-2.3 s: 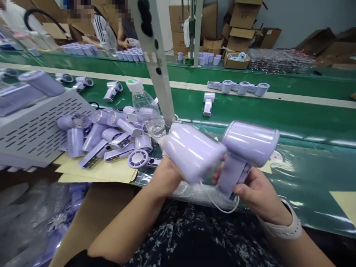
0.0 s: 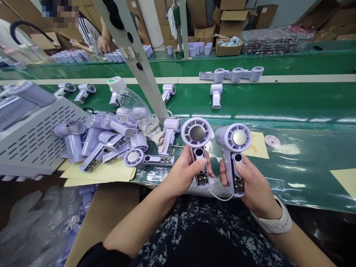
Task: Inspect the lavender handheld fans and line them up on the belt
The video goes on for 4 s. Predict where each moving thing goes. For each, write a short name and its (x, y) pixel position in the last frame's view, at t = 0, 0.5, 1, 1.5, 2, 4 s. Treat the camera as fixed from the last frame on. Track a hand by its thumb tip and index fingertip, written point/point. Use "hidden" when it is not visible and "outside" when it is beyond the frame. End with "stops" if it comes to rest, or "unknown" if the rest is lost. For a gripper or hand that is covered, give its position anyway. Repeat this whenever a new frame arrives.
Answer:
lavender handheld fan: (199, 150) (203, 150) (208, 160) (204, 159) (211, 159) (52, 235)
lavender handheld fan: (235, 156) (252, 158) (237, 163) (238, 164) (253, 165) hidden
left hand: (208, 159)/(205, 152) (215, 159)/(209, 151) (201, 157)/(202, 152) (212, 165)/(211, 155) (212, 164)/(211, 147) (71, 236)/(79, 183)
right hand: (234, 160)/(224, 159) (248, 162)/(235, 161) (249, 157)/(229, 154) (241, 154)/(229, 160) (261, 155)/(247, 154) (267, 127)/(275, 114)

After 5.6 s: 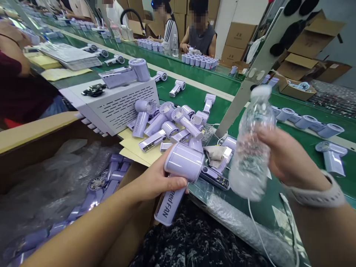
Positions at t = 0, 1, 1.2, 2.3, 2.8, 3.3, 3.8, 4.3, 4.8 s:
lavender handheld fan: (178, 180) (287, 218) (283, 212) outside outside stops
lavender handheld fan: (314, 138) (314, 138) (314, 138) (314, 138) (314, 138) outside (283, 177) (236, 180) (266, 191)
lavender handheld fan: (332, 157) (332, 157) (332, 157) (332, 157) (332, 157) (348, 134) (326, 179) (266, 190) (268, 184)
white wiping cloth: (215, 155) (272, 188) (262, 185) (263, 175) (263, 175) (263, 175) (263, 175) (263, 175) (313, 205)
left hand: (191, 183)/(188, 156) (309, 220)/(264, 172) (306, 213)/(263, 172) unknown

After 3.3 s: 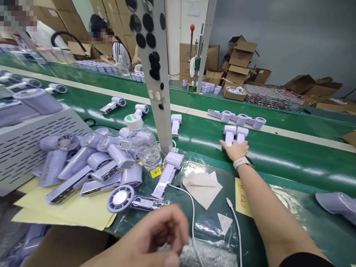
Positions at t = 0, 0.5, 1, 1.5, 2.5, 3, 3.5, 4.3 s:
lavender handheld fan: (229, 136) (204, 188) (172, 207) (196, 208) (208, 202) (205, 201) (157, 210) (161, 190)
lavender handheld fan: (241, 135) (221, 182) (182, 208) (188, 196) (195, 178) (191, 171) (183, 193) (185, 173)
white wiping cloth: (202, 188) (202, 188) (202, 188) (225, 218) (208, 243) (232, 200) (197, 183) (197, 183)
white charging cable: (194, 241) (194, 241) (194, 241) (194, 241) (194, 241) (194, 241) (194, 241) outside
left hand: (183, 262)/(187, 241) (205, 188)/(210, 183) (174, 217)/(183, 204) (210, 237)/(202, 206) (213, 255)/(200, 197) (205, 239)/(192, 194) (115, 233)/(165, 217) (121, 203)/(170, 212)
right hand: (229, 139)/(234, 138) (205, 230)/(207, 195) (218, 184)/(215, 184) (219, 195)/(209, 192) (203, 218)/(203, 183) (240, 184)/(245, 160) (227, 193)/(227, 190) (182, 264)/outside

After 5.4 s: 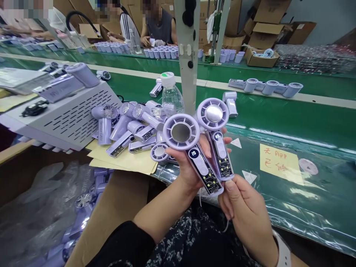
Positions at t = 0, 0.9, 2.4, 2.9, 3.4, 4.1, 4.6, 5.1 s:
lavender handheld fan: (192, 152) (215, 169) (217, 153) (223, 161) (225, 163) (230, 164) (230, 165) (249, 184)
lavender handheld fan: (217, 136) (263, 150) (263, 164) (260, 164) (267, 166) (266, 175) (266, 178) (283, 191)
white charging cable: (224, 231) (247, 220) stops
left hand: (165, 148)/(207, 158) (215, 154)/(215, 144) (229, 166)/(223, 156) (236, 171)/(225, 165) (241, 182)/(235, 164) (249, 184)/(232, 167) (244, 183)/(231, 168) (250, 184)/(234, 175)
right hand: (225, 176)/(225, 201) (255, 172)/(246, 158) (262, 171)/(253, 169) (258, 171)/(250, 165) (265, 172)/(256, 170) (277, 172)/(257, 169) (275, 174)/(255, 171) (292, 189)/(272, 184)

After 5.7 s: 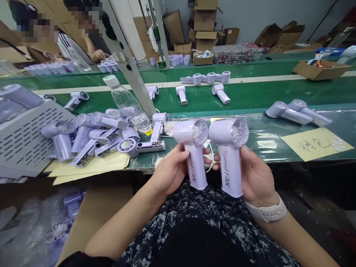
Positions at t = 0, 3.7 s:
lavender handheld fan: (181, 93) (179, 109)
lavender handheld fan: (221, 93) (187, 103)
left hand: (193, 150)/(198, 143) (175, 143)/(177, 135)
right hand: (238, 143)/(227, 142) (184, 128)/(187, 121)

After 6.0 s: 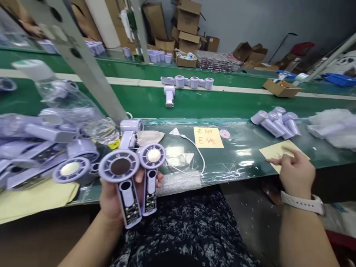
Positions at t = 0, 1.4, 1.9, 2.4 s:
lavender handheld fan: (125, 185) (79, 163) (58, 173) (94, 151)
lavender handheld fan: (151, 174) (102, 143) (97, 149) (118, 132)
white charging cable: (197, 171) (137, 232) (139, 232) (146, 224)
left hand: (97, 182)/(134, 174) (13, 173)/(108, 161) outside/(95, 171) (37, 161)/(117, 153)
right hand: (279, 159)/(278, 148) (138, 190)/(141, 205) (145, 189)/(154, 206) (149, 164)/(155, 180)

